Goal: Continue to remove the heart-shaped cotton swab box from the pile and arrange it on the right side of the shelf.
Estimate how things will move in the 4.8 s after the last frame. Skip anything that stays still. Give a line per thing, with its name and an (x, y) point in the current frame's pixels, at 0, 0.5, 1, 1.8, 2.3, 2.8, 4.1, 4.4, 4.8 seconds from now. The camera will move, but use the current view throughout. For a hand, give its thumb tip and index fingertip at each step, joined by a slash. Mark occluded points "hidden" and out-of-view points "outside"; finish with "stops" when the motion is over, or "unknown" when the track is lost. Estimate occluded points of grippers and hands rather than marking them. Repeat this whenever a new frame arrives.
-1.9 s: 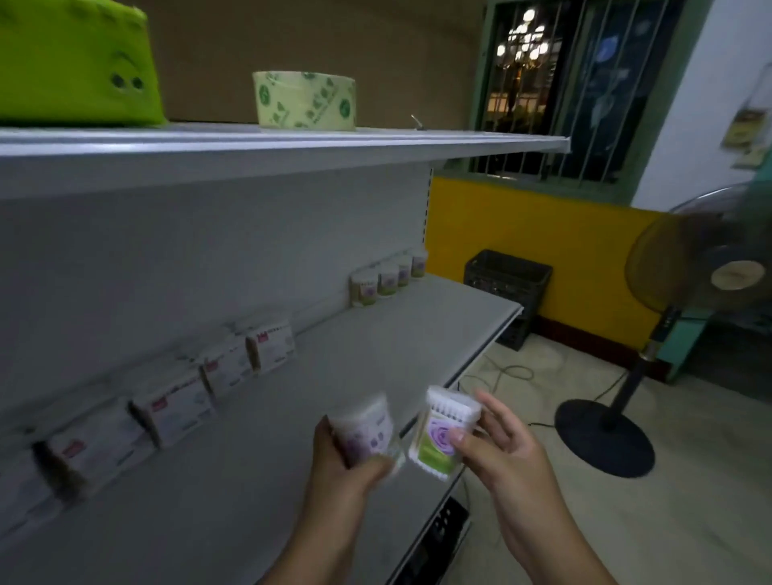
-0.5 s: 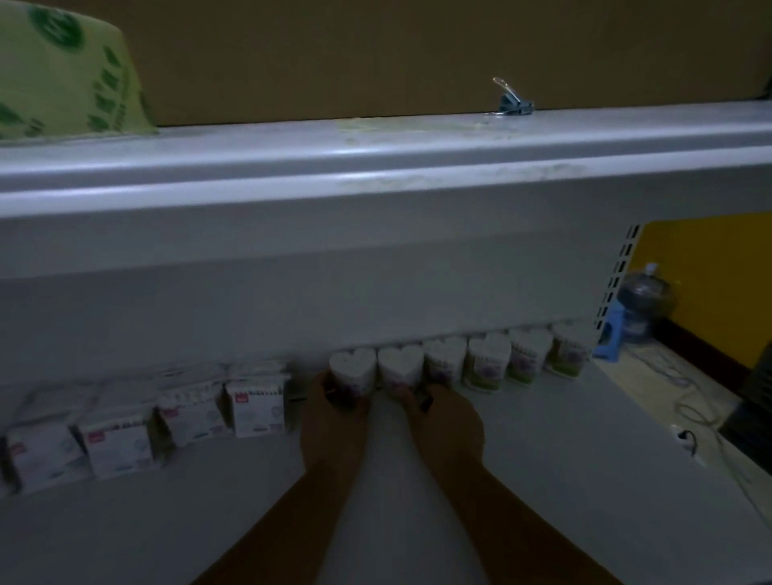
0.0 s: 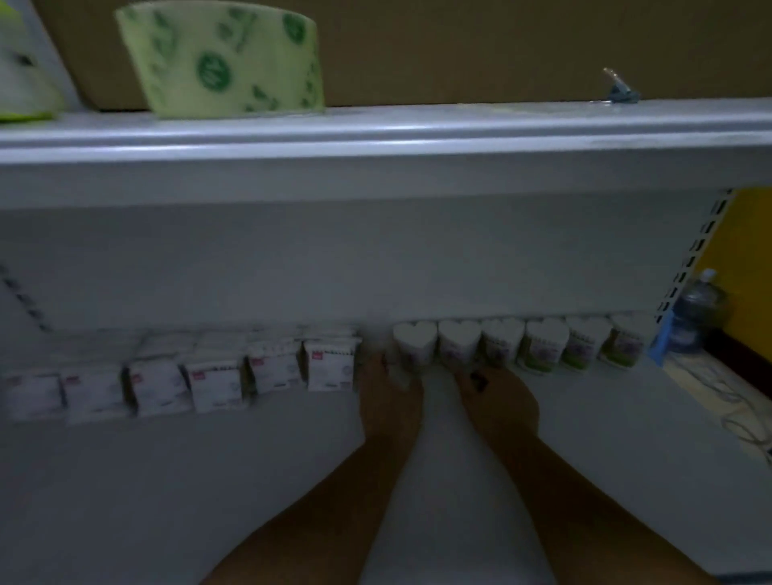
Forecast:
heart-shaped cotton swab box: hidden hidden outside outside outside outside (604, 415) (622, 375) (609, 364)
heart-shaped cotton swab box: hidden hidden outside outside outside outside (692, 445) (692, 382) (652, 357)
left hand: (419, 374)/(398, 353) (10, 450)/(27, 401) outside outside outside outside (633, 450)/(610, 419) (648, 390)/(606, 361) (628, 382)/(585, 351)
right hand: (457, 363)/(468, 387) (113, 499)/(141, 426) outside outside outside outside (682, 425)/(709, 418) (676, 384)/(686, 352) (644, 368)/(661, 337)

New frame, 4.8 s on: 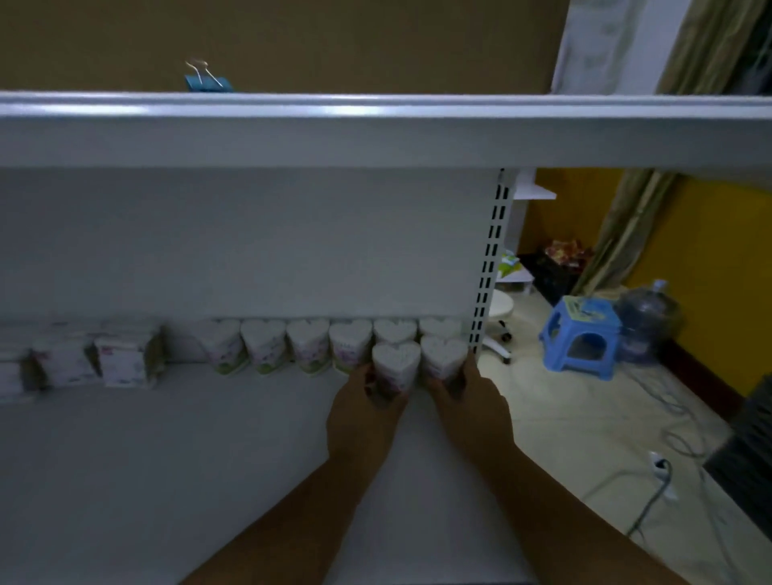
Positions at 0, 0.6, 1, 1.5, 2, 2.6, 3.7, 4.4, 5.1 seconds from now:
square cotton swab box: hidden hidden hidden outside outside outside outside (43, 375) hidden
square cotton swab box: hidden hidden hidden hidden hidden outside (87, 382) (100, 377) hidden
left hand: (411, 386)/(383, 354) (348, 424)/(332, 376) outside outside outside outside outside (34, 381)/(41, 321) outside
right hand: (427, 372)/(463, 342) (447, 395)/(446, 390) outside outside outside outside (104, 397)/(122, 388) (105, 374)/(151, 370) outside

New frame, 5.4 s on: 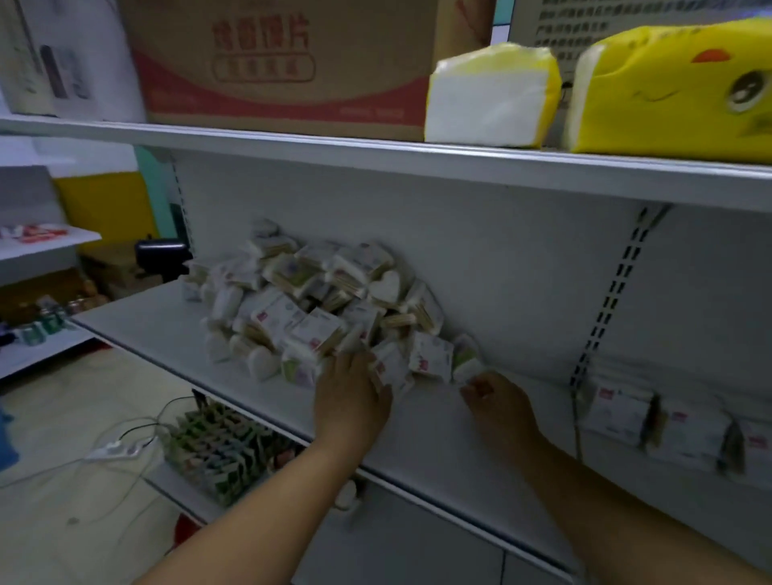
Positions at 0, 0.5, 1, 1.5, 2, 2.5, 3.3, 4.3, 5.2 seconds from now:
square cotton swab box: (388, 368) (383, 361) (424, 350) (610, 425) (623, 421) stops
square cotton swab box: (431, 356) (424, 359) (522, 390) (692, 452) (692, 444) (696, 446) (704, 450) stops
heart-shaped cotton swab box: hidden hidden hidden (367, 373) (367, 373) (367, 373) (400, 389) outside outside
heart-shaped cotton swab box: (466, 361) (466, 361) (466, 361) (466, 361) (466, 361) (466, 361) (468, 382) outside outside
left hand: (386, 376)/(372, 349) (376, 354)/(372, 344) (409, 336)/(407, 314) (604, 430)/(603, 390) (626, 422)/(588, 365) (503, 403)/(493, 384) (401, 403)/(395, 376) outside outside
right hand: (464, 386)/(467, 385) (430, 373)/(435, 339) (503, 396)/(517, 379) (697, 465)/(709, 458) (697, 459)/(740, 450) (631, 433)/(632, 433) (461, 389)/(494, 382) outside outside

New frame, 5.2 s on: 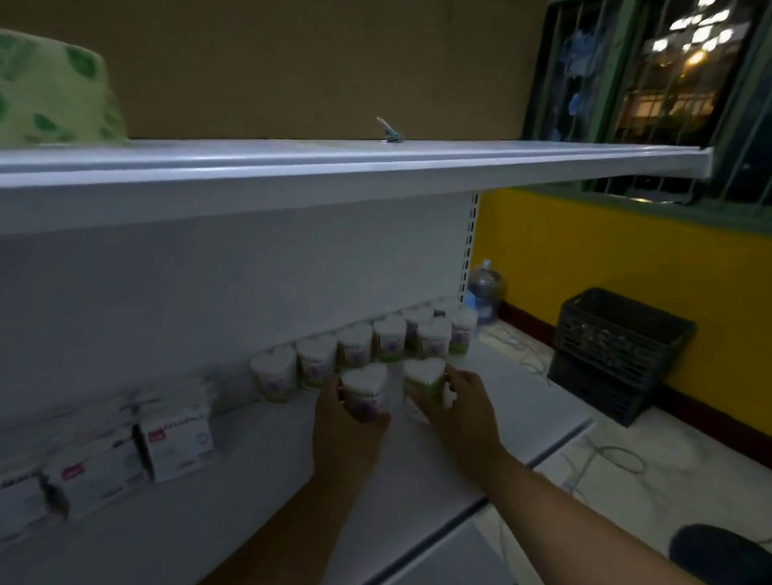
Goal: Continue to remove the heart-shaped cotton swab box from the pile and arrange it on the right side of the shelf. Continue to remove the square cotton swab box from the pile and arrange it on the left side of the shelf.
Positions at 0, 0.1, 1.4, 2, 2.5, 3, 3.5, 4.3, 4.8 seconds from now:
heart-shaped cotton swab box: (363, 390) (367, 379) (374, 365) stops
heart-shaped cotton swab box: (425, 385) (418, 374) (408, 355) stops
left hand: (391, 409)/(360, 379) (394, 393)/(362, 367) (366, 392)/(347, 398) unknown
right hand: (407, 388)/(425, 366) (410, 386)/(424, 368) (414, 390)/(436, 394) outside unknown

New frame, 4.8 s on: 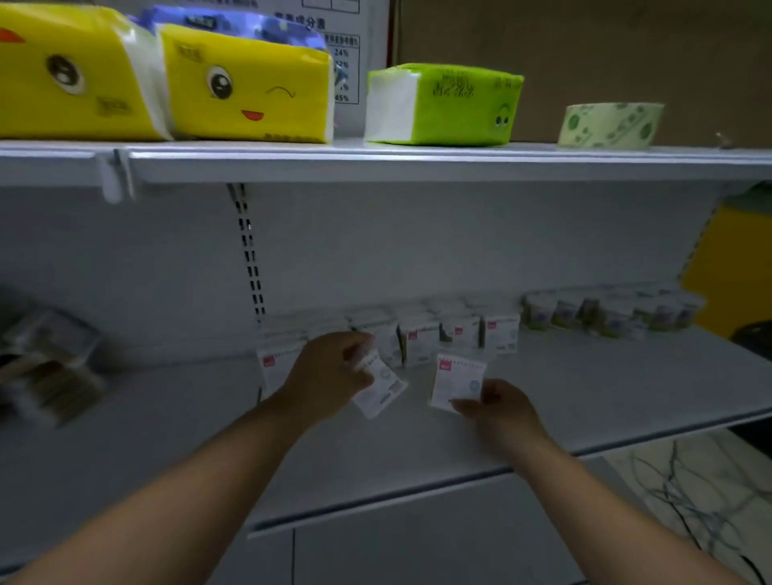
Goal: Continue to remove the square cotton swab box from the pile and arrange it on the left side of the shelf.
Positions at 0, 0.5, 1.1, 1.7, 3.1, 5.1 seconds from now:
square cotton swab box: (376, 384) (391, 357) stops
square cotton swab box: (457, 382) (429, 352) stops
heart-shaped cotton swab box: hidden hidden hidden hidden outside (588, 370)
heart-shaped cotton swab box: hidden hidden hidden hidden (33, 427) (657, 383)
left hand: (370, 373)/(374, 336) (380, 346)/(397, 318) (361, 363)/(347, 313) (60, 540)/(45, 471) outside (613, 383)/(578, 341)
right hand: (454, 398)/(459, 395) (434, 366)/(440, 325) (411, 370)/(417, 391) (212, 487)/(198, 428) outside/(79, 393) (654, 390)/(674, 372)

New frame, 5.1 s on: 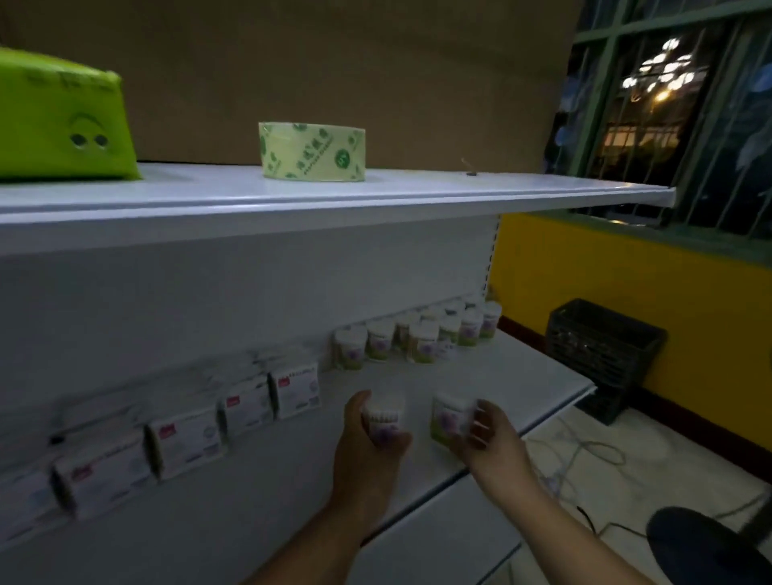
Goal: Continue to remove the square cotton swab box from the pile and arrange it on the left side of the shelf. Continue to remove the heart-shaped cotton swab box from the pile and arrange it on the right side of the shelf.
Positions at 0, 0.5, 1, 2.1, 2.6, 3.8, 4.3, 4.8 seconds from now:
heart-shaped cotton swab box: (384, 421) (373, 385) (365, 358) hidden hidden hidden hidden (210, 550)
heart-shaped cotton swab box: (451, 419) (421, 378) (399, 347) hidden hidden hidden hidden (265, 546)

